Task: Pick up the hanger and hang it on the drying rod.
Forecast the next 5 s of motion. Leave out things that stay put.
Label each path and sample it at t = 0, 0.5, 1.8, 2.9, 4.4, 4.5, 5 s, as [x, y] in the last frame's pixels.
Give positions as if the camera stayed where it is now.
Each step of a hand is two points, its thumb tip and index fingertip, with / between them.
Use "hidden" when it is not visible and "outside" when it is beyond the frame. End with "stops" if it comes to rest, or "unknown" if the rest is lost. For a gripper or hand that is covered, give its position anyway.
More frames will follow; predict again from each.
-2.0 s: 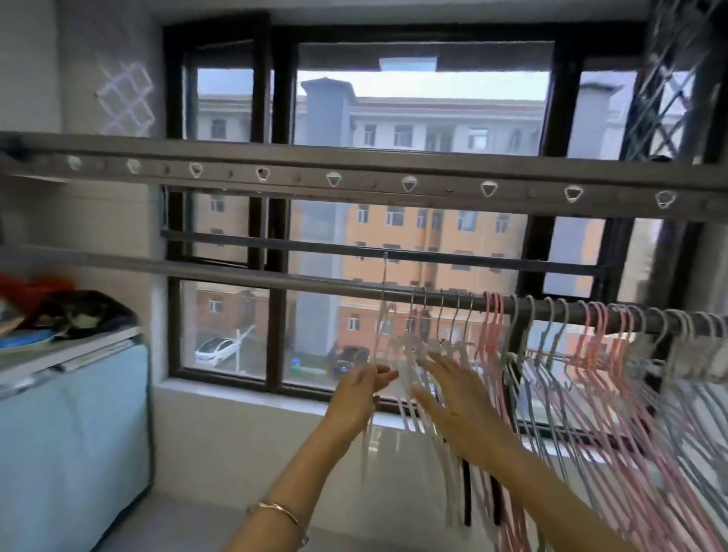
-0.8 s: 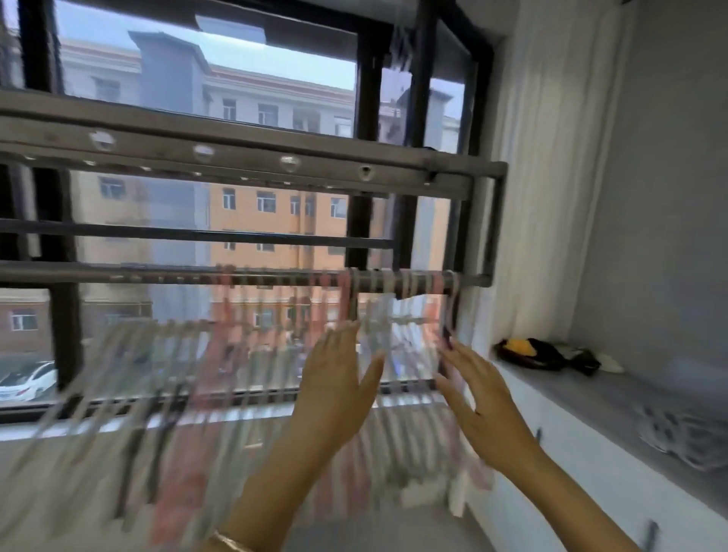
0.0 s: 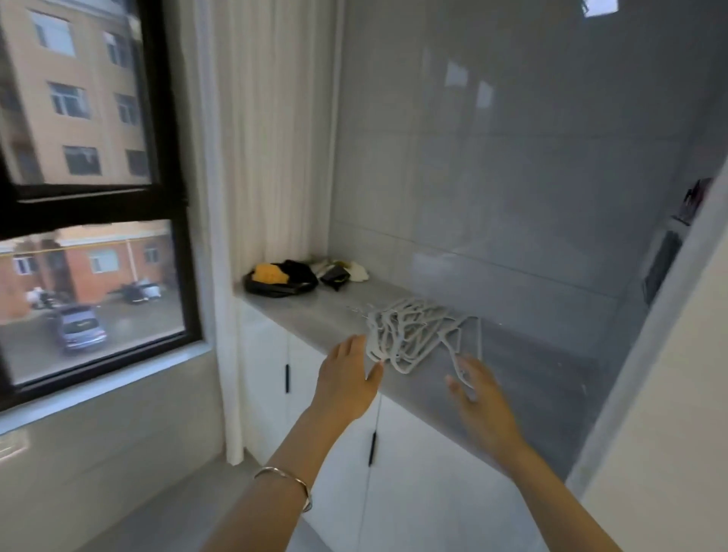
white hanger with metal hook: [464, 347] [464, 347] [392, 293] hidden hidden hidden hidden
left hand: [381, 357]/[364, 328] [406, 353]/[394, 336] [386, 262]/[365, 241] unknown
right hand: [447, 379]/[455, 358] [455, 371]/[458, 365] [476, 296]/[465, 312] unknown

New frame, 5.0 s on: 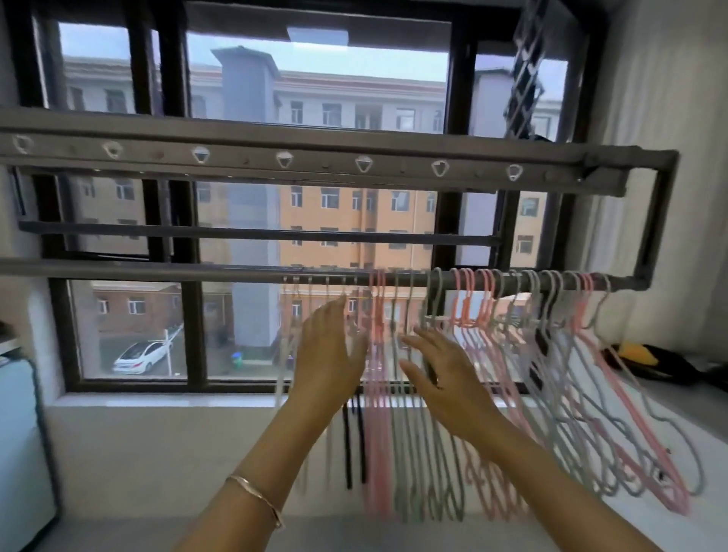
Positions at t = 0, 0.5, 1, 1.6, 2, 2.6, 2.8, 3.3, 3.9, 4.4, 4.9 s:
white hanger with metal hook: outside outside outside outside outside outside outside outside [653, 472] outside [164, 435]
left hand: [365, 323]/[344, 288] outside/[721, 332] outside outside outside outside outside outside [709, 527]/[590, 452] outside [166, 386]/[180, 367]
right hand: [399, 355]/[396, 330] outside outside outside outside outside outside outside [635, 426]/[626, 441] [295, 384]/[273, 324] [258, 361]/[248, 338]

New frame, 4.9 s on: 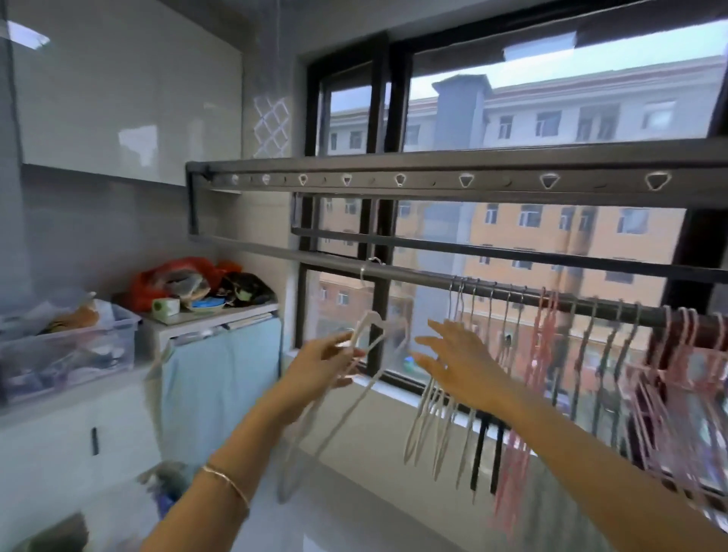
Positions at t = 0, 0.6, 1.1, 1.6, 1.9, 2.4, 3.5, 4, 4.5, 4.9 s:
white hanger with metal hook: [347, 381] [409, 362] [422, 374] stops
left hand: [353, 349]/[364, 339] [420, 335]/[427, 323] [496, 339]/[476, 301] outside unknown
right hand: [420, 351]/[415, 332] [426, 358]/[425, 349] [535, 378]/[525, 358] unknown

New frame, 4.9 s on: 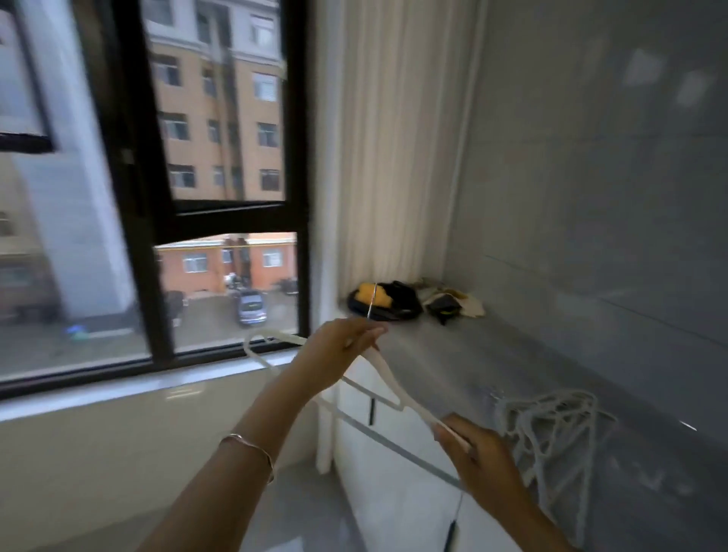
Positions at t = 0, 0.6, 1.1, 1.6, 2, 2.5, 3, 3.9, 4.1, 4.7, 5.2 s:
white hanger with metal hook: hidden hidden hidden hidden hidden hidden hidden hidden [565, 458] [565, 458] [566, 436]

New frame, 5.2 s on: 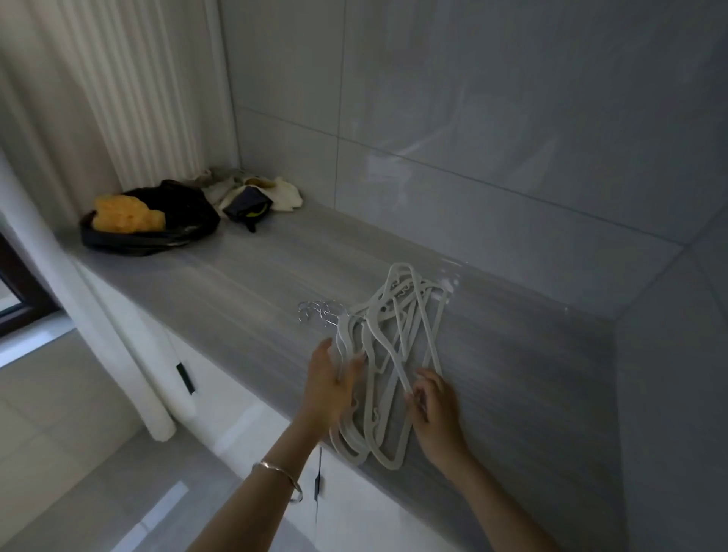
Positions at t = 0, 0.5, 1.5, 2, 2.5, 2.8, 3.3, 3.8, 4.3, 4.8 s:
white hanger with metal hook: [407, 336] [317, 269] hidden hidden hidden hidden hidden hidden hidden hidden
left hand: [365, 347]/[343, 334] [173, 277]/[207, 280] unknown
right hand: [402, 395]/[409, 402] [333, 386]/[330, 380] unknown

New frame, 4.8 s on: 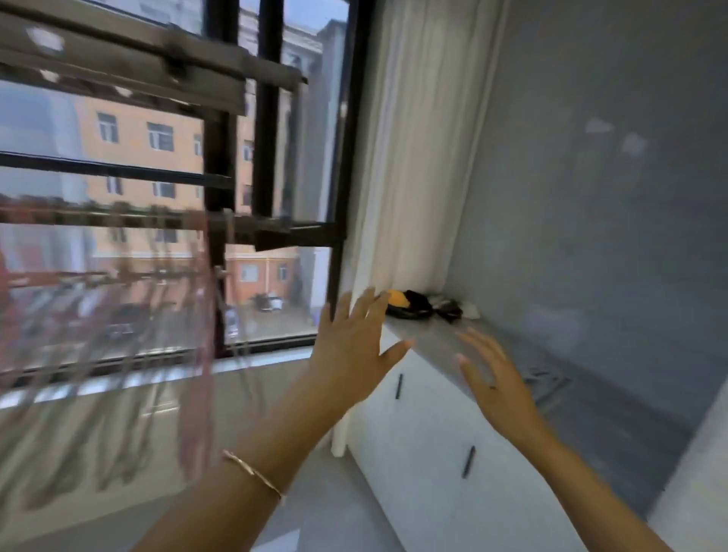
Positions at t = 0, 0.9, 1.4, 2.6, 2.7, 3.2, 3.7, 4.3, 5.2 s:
white hanger with metal hook: hidden [527, 375] [526, 377] [416, 266] [409, 262] hidden hidden hidden outside
left hand: [409, 331]/[389, 280] [513, 381]/[505, 363] [510, 381]/[506, 378] [439, 228]/[427, 234] [423, 220]/[411, 229] unknown
right hand: [457, 358]/[454, 332] [510, 394]/[518, 396] [506, 399]/[513, 406] [480, 271]/[484, 281] [476, 256]/[470, 262] outside unknown

